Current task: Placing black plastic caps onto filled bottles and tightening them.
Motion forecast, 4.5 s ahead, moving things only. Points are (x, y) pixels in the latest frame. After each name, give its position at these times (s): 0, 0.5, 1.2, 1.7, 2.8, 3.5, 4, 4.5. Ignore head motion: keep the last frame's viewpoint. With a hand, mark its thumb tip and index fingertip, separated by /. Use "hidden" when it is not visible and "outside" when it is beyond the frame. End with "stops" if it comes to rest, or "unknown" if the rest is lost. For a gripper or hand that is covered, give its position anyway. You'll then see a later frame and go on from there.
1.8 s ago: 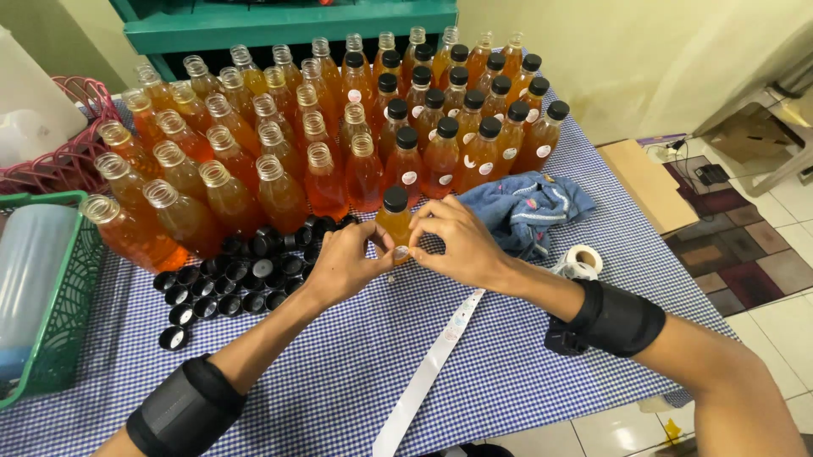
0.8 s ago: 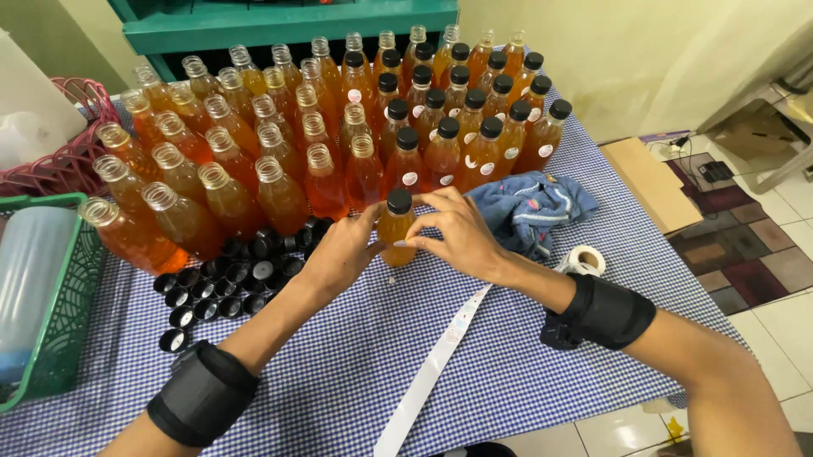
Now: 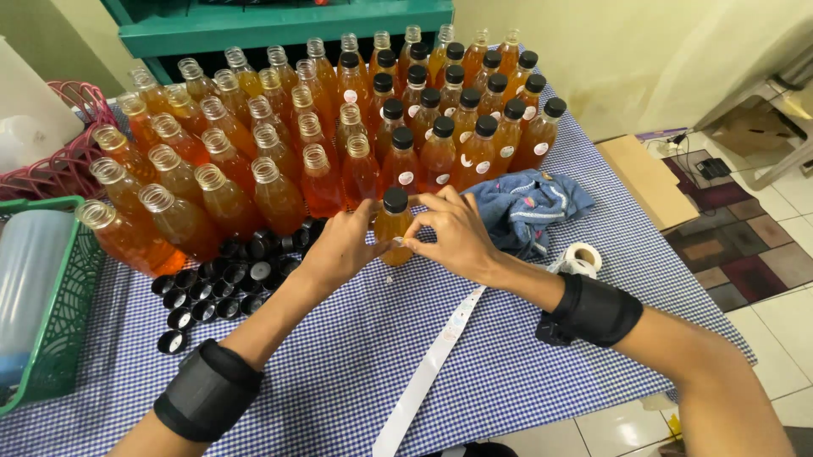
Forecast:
blue denim cloth: (527, 207) (526, 207) (520, 202) (503, 211) (502, 213) (498, 219) (497, 215) (477, 233)
left hand: (396, 245)/(378, 206) (395, 243)/(379, 206) (393, 242)/(375, 203) (399, 241)/(379, 206) (406, 242)/(379, 210) (404, 240)/(381, 210) (405, 240)/(380, 206) (379, 222)/(375, 191)
right hand: (408, 247)/(413, 238) (428, 234)/(429, 212) (444, 231)/(444, 220) (420, 222)/(422, 213) (422, 225)/(424, 216) (427, 226)/(429, 217) (425, 238)/(428, 228) (425, 224)/(419, 200)

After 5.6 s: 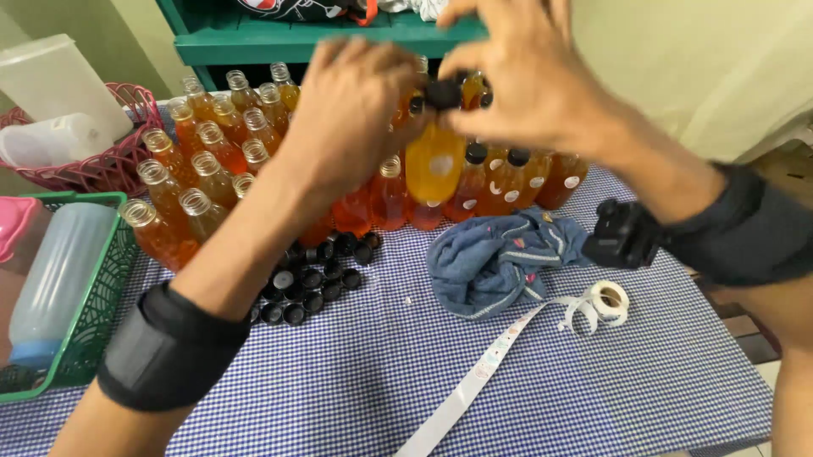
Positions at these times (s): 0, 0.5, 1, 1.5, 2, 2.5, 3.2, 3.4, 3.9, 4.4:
capped bottle of yellow-orange drink: (434, 150) (381, 78) (378, 122) (376, 134) (381, 138) stops
blue denim cloth: (502, 260) (502, 260) (502, 260) (502, 260) (502, 260) (516, 272) (556, 252) (560, 251) (567, 252) (567, 252)
white sticker roll with trailing strip: (607, 301) (607, 301) (607, 301) (607, 301) (607, 301) (607, 301) (607, 301) (607, 301) (625, 308) (629, 294)
small round white sticker: (441, 165) (382, 87) (381, 133) hidden hidden hidden hidden hidden hidden hidden
left hand: (422, 118)/(415, 78) (350, 48)/(356, 14) (349, 98)/(364, 82) (351, 136)/(347, 113) (394, 156)/(392, 134) (479, 308)/(508, 262) (529, 258)/(557, 231) (532, 257)/(552, 233) (545, 362)/(525, 329) (517, 378)/(515, 369)
right hand: (453, 124)/(457, 89) (379, 46)/(386, 16) (393, 90)/(387, 74) (391, 121)/(398, 92) (413, 95)/(409, 62) (594, 268)/(590, 233) (615, 262)/(612, 246) (634, 287)/(622, 268) (631, 328)/(615, 290) (669, 313)/(636, 262)

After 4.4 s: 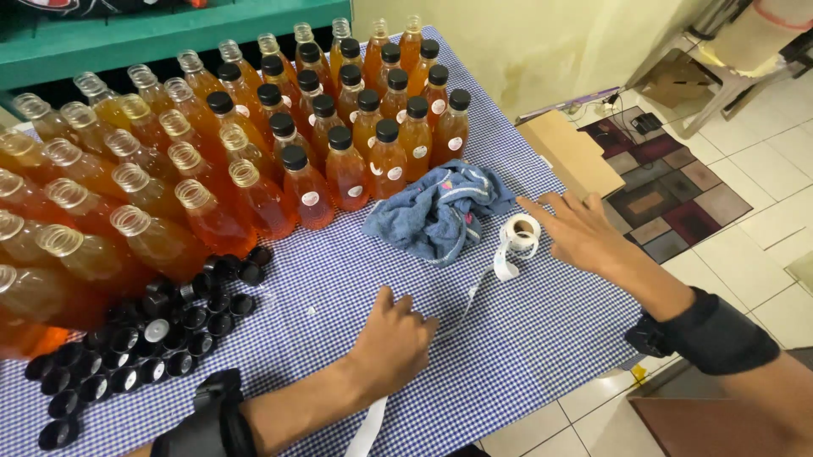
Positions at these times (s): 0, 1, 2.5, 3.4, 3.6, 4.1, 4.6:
bottle of reddish-amber drink: (248, 154) (248, 154) (248, 154) (244, 146) (246, 144) (199, 130) (260, 251)
left hand: (419, 347)/(416, 338) (410, 415)/(395, 365) (173, 295)/(145, 274) (213, 134)/(201, 117) (208, 136)/(206, 123) (173, 91)/(155, 87) (242, 236)/(226, 199)
right hand: (558, 243)/(521, 201) (486, 352)/(490, 346) (268, 244)/(259, 211) (260, 121)/(230, 103) (264, 119)/(232, 114) (217, 77)/(188, 58) (260, 231)/(240, 189)

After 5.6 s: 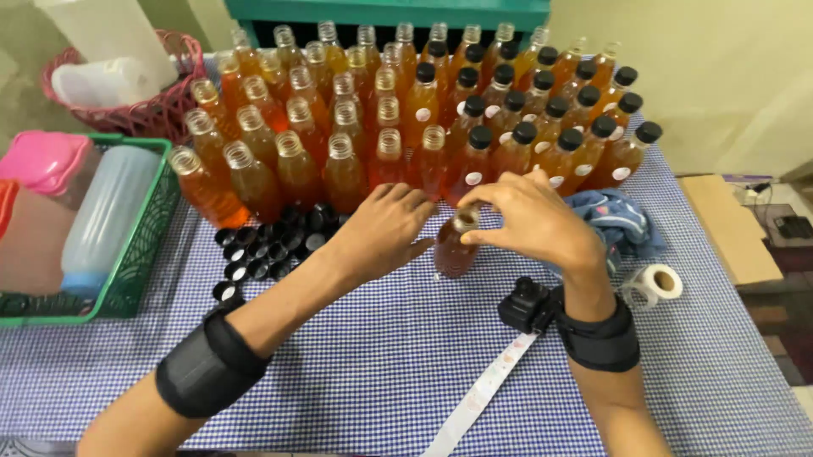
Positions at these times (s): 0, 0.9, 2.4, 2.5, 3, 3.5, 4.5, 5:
bottle of reddish-amber drink: (457, 246) (443, 230) (463, 247) stops
black plastic cap: (226, 292) (219, 292) (484, 207) (478, 214) stops
left hand: (428, 249)/(429, 216) (227, 305)/(205, 277) (459, 237)/(449, 200) (456, 245)/(450, 205) (458, 254)/(443, 236) (456, 255)/(448, 243) (456, 256)/(453, 238) (456, 256)/(454, 234)
right hand: (466, 242)/(464, 208) (352, 287)/(342, 240) (482, 228)/(479, 191) (480, 236)/(473, 200) (478, 232)/(476, 195) (476, 227)/(478, 194) (478, 235)/(473, 202) (482, 233)/(468, 200)

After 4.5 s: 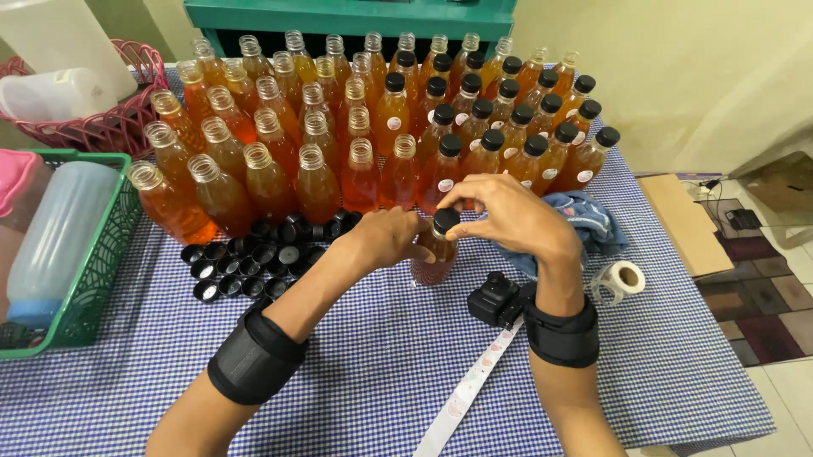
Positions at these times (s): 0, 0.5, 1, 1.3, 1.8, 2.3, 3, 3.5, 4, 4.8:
left hand: (429, 263)/(425, 244) (429, 262)/(426, 240) (430, 261)/(427, 240) (427, 263)/(426, 240) (427, 263)/(427, 240) (425, 261)/(424, 239) (427, 261)/(423, 236) (432, 258)/(412, 231) (418, 258)/(408, 230) (419, 253)/(416, 223)
right hand: (449, 242)/(442, 208) (453, 240)/(437, 207) (448, 249)/(453, 204) (454, 240)/(438, 206) (442, 239)/(465, 207) (454, 235)/(439, 203) (447, 246)/(443, 195) (446, 228)/(454, 200) (444, 233)/(443, 190) (434, 228)/(449, 195)

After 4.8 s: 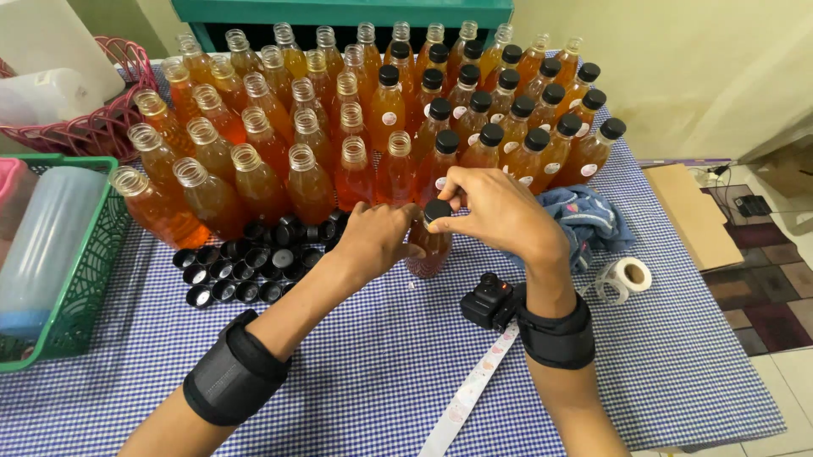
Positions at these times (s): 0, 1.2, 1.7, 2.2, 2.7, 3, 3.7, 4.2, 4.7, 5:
right hand: (434, 230)/(449, 196) (436, 232)/(451, 198) (440, 235)/(437, 201) (438, 233)/(446, 205) (440, 232)/(435, 199) (442, 236)/(428, 204) (441, 232)/(441, 199) (437, 226)/(453, 194) (447, 226)/(429, 196) (441, 228)/(436, 196)

